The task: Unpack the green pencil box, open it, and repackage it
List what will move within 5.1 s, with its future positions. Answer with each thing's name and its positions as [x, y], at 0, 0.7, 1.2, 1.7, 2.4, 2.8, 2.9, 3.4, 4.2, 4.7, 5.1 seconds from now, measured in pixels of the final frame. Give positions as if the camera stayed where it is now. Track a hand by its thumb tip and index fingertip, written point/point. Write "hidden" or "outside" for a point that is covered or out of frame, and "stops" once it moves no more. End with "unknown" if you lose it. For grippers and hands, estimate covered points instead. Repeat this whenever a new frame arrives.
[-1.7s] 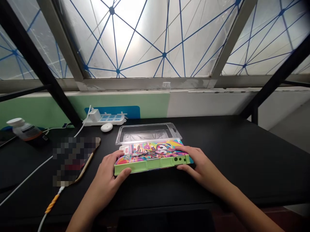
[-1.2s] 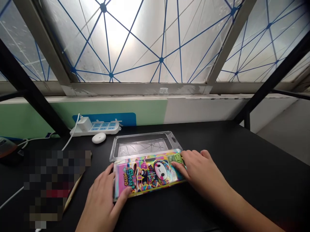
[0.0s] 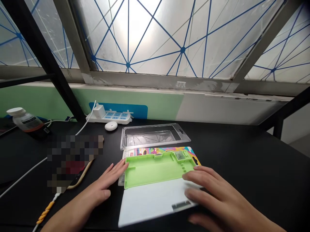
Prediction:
green cartoon pencil box: [160, 174] [161, 169] [155, 128] [153, 138] [145, 134] [143, 137] [144, 139] [145, 145] [146, 144] [154, 152] [170, 150]
clear plastic blister tray: [154, 136] [154, 136] [154, 136] [153, 136] [147, 134] [145, 136] [145, 140] [146, 145] [147, 145] [153, 153] [170, 151]
colorful printed backing card: [160, 158] [160, 158] [160, 158] [165, 168] [168, 184] [194, 154] [197, 150] [208, 153] [219, 150] [207, 158] [215, 150]
left hand: [116, 181]/[131, 164] [125, 183]/[122, 154] [142, 143]/[132, 122] [157, 137]/[149, 123] [155, 133]/[150, 123] [153, 140]/[150, 127] [154, 143]/[152, 130] [161, 140]/[158, 133] [162, 140]/[159, 133] [172, 136]/[170, 134] [157, 126]/[155, 129]
right hand: [194, 209]/[183, 195] [192, 178]/[189, 152] [178, 138]/[176, 123] [171, 157]/[168, 152] [167, 157]/[175, 156] [189, 135]/[201, 142] [191, 134]/[201, 141] [185, 138]/[192, 145] [192, 134]/[196, 138] [181, 138]/[186, 145] [195, 141]/[198, 144]

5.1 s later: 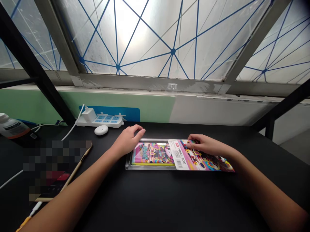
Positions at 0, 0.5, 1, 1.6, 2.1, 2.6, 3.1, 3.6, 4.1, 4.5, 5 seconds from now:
green cartoon pencil box: [159, 155] [151, 153] [154, 145] [156, 137] [145, 156] [152, 159] [155, 154] [155, 145] [151, 152] [147, 150] [142, 148]
clear plastic blister tray: [160, 155] [150, 154] [153, 146] [155, 137] [145, 158] [153, 161] [156, 156] [154, 145] [151, 153] [147, 151] [141, 149]
colorful printed backing card: [202, 155] [197, 156] [164, 153] [158, 147] [146, 163] [154, 166] [156, 161] [155, 141] [152, 144] [155, 147] [178, 149]
left hand: [145, 130]/[145, 132] [138, 123]/[146, 131] [128, 116]/[140, 127] [131, 119]/[138, 126] [148, 143]/[147, 138] [157, 153]/[155, 148] [158, 151]/[150, 143] [161, 150]/[152, 131] [157, 156]/[156, 148] [162, 165]/[158, 142] [161, 164]/[158, 134]
right hand: [185, 145]/[189, 147] [174, 147]/[175, 137] [150, 144]/[152, 133] [172, 147]/[180, 144] [162, 168]/[162, 164] [164, 157]/[163, 140] [164, 155]/[170, 148] [170, 146]/[174, 147] [164, 157]/[162, 149] [156, 163]/[150, 146] [173, 161]/[168, 150]

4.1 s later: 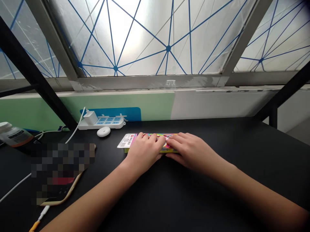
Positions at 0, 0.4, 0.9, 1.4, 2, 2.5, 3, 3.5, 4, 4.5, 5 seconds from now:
green cartoon pencil box: [155, 148] [151, 147] [146, 146] [152, 145] [144, 138] [143, 136] [150, 139] [148, 139] [150, 138] [150, 137] [155, 178]
clear plastic blister tray: [156, 149] [151, 147] [146, 146] [153, 145] [146, 139] [145, 137] [152, 139] [151, 139] [152, 139] [150, 142] [148, 139]
colorful printed backing card: [156, 141] [158, 144] [181, 144] [195, 143] [205, 140] [199, 185] [154, 171] stops
left hand: [162, 152]/[160, 144] [167, 160]/[161, 138] [167, 159]/[161, 130] [161, 145]/[154, 127] [148, 142]/[145, 127] [150, 140]/[147, 127] [156, 143]/[153, 129] [155, 142]/[152, 129] [156, 143]/[152, 129] [149, 137]/[145, 127] [125, 188]/[133, 177]
right hand: [169, 152]/[166, 145] [161, 159]/[154, 143] [179, 156]/[172, 145] [180, 156]/[173, 144] [183, 144]/[164, 136] [156, 193]/[143, 178] [126, 189]/[120, 170] [155, 139]/[158, 138] [158, 144]/[160, 133] [160, 142]/[162, 131] [199, 185]/[182, 179]

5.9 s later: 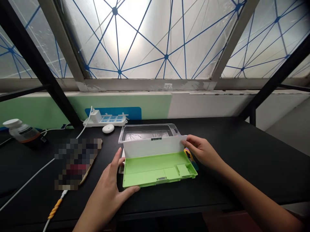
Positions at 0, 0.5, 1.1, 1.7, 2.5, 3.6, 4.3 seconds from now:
green cartoon pencil box: [158, 166] [158, 163] [155, 163] [156, 163] [156, 161] [148, 132] [151, 134]
left hand: [133, 180]/[118, 149] [133, 177]/[130, 159] [131, 173]/[124, 150] [124, 168]/[128, 152] [117, 167]/[122, 152] [135, 137]/[130, 127] [157, 132]/[149, 122]
right hand: [184, 142]/[182, 147] [186, 164]/[182, 155] [162, 153]/[162, 152] [155, 155]/[156, 155] [186, 170]/[181, 155] [166, 138]/[165, 132] [156, 170]/[151, 153]

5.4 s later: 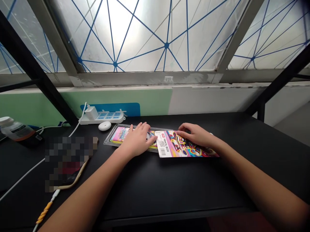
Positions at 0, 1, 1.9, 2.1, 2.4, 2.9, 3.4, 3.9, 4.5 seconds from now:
green cartoon pencil box: [138, 138] hidden [146, 144] [157, 142] [159, 143] [158, 138] [156, 134] [155, 130] [155, 139]
clear plastic blister tray: [139, 139] hidden [148, 144] [159, 142] [158, 144] [157, 139] [155, 134] [154, 129] [154, 139]
colorful printed backing card: [188, 144] [200, 143] [194, 145] [197, 143] [200, 143] [163, 144] [162, 140] [154, 135] [156, 146]
right hand: [177, 132]/[179, 135] [184, 133]/[186, 136] [174, 133]/[178, 136] [182, 132]/[186, 135] [187, 138]/[185, 131] [140, 137]/[142, 133] [168, 131]/[171, 129] [165, 135]/[163, 136] [167, 151]/[154, 138]

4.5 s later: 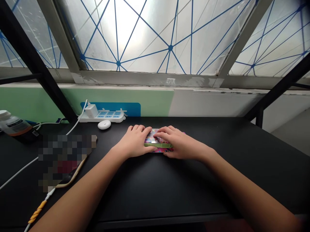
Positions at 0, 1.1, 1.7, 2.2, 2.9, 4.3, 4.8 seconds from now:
green cartoon pencil box: [155, 140] [161, 132] hidden hidden [145, 139] [152, 133] [155, 135]
clear plastic blister tray: [155, 140] [162, 131] hidden hidden [145, 139] [155, 133] [159, 135]
colorful printed backing card: [156, 148] [163, 129] [164, 137] [161, 137] [180, 138] [177, 174] [155, 162]
left hand: [155, 149]/[152, 132] [158, 134]/[154, 119] [154, 141]/[153, 136] [160, 152]/[153, 127] [159, 152]/[153, 127] [148, 131]/[142, 124] [152, 134]/[147, 125]
right hand: [166, 153]/[154, 139] [163, 141]/[166, 124] [159, 148]/[155, 134] [158, 154]/[150, 134] [184, 152]/[175, 135] [159, 187]/[142, 173] [141, 166]/[135, 164]

